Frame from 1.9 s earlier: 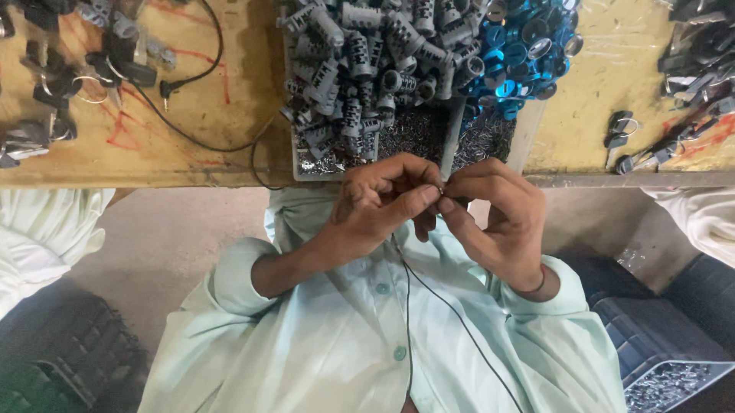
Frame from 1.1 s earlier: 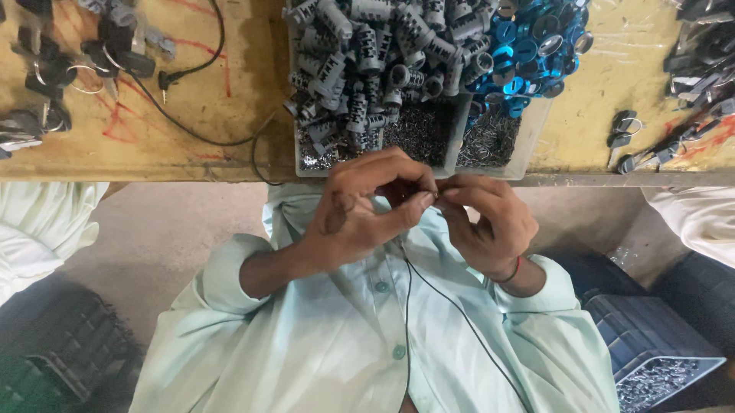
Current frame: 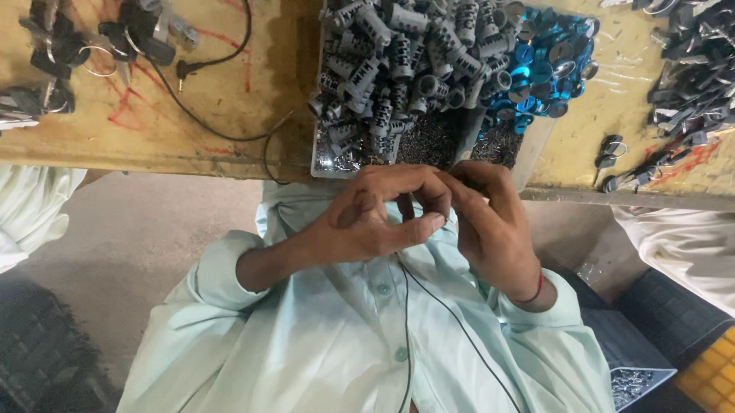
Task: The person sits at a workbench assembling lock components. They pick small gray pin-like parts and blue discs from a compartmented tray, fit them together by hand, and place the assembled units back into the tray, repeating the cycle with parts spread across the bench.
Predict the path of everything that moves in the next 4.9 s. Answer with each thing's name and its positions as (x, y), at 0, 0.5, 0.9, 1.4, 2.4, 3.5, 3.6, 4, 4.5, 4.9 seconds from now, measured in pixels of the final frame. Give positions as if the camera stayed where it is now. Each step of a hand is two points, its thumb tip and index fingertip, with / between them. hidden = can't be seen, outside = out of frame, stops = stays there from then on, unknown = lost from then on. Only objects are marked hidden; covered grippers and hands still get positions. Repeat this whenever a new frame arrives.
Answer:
gray slotted lock cylinder: (460, 182) (444, 202) (437, 202) (450, 210) (438, 210) (444, 213) (439, 209) (441, 216) hidden hidden
blue metal cap: hidden hidden hidden hidden hidden (511, 159) (481, 196) (450, 219) (452, 224) (454, 229)
black-headed keys on a ring: (608, 154) (608, 154) (608, 154) (608, 154) (608, 154) (608, 154) (608, 154) (608, 154) (608, 154) (593, 138)
left hand: (432, 224)/(435, 215) (431, 214)/(421, 210) (431, 208)/(413, 206) (435, 206)/(424, 202) (430, 210)/(419, 204) (434, 225)/(448, 218) (423, 224)/(448, 214) (435, 224)/(435, 221) (437, 236)/(451, 216) (449, 230)/(470, 211)
right hand: (460, 198)/(450, 172) (445, 204)/(446, 186) (447, 208)/(438, 187) (452, 211)/(453, 189) (454, 200)/(452, 197) (512, 167)/(515, 156) (490, 199)/(485, 178) (468, 223)/(461, 208) (450, 229)/(462, 202) (591, 161)/(600, 149)

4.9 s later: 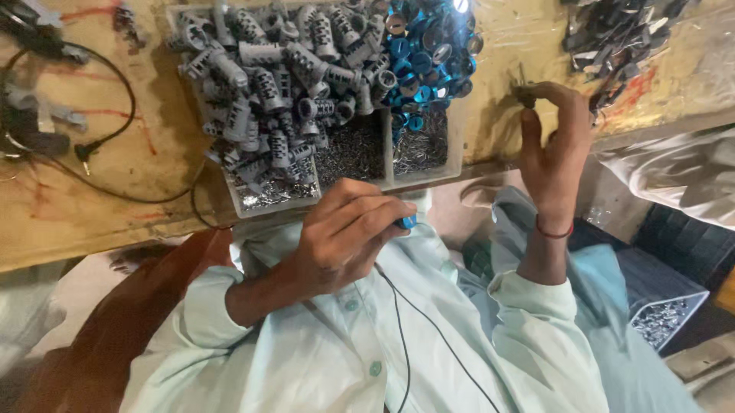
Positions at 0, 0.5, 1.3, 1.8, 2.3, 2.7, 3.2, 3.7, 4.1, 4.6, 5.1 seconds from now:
gray slotted lock cylinder: hidden hidden (400, 217) (480, 84) stops
blue metal cap: (407, 223) (396, 217) (418, 217) (480, 95) stops
black-headed keys on a ring: (525, 95) (442, 209) (437, 218) (479, 120) stops
left hand: (401, 226)/(407, 205) (384, 218)/(390, 197) (396, 236)/(382, 174) (286, 202)/(283, 191) (290, 196)/(275, 198) (288, 200)/(284, 193) (290, 198)/(279, 188) (285, 198)/(273, 183) (282, 195)/(275, 185) (309, 207)/(304, 197) (357, 214)/(365, 195)
right hand: (532, 118)/(535, 104) (446, 202)/(430, 192) (446, 224)/(428, 172) (376, 169)/(378, 154) (364, 168)/(364, 153) (381, 162)/(381, 157) (383, 159)/(386, 155) (382, 162)/(386, 158) (381, 163)/(384, 157) (381, 177)/(382, 171) (382, 195)/(388, 184)

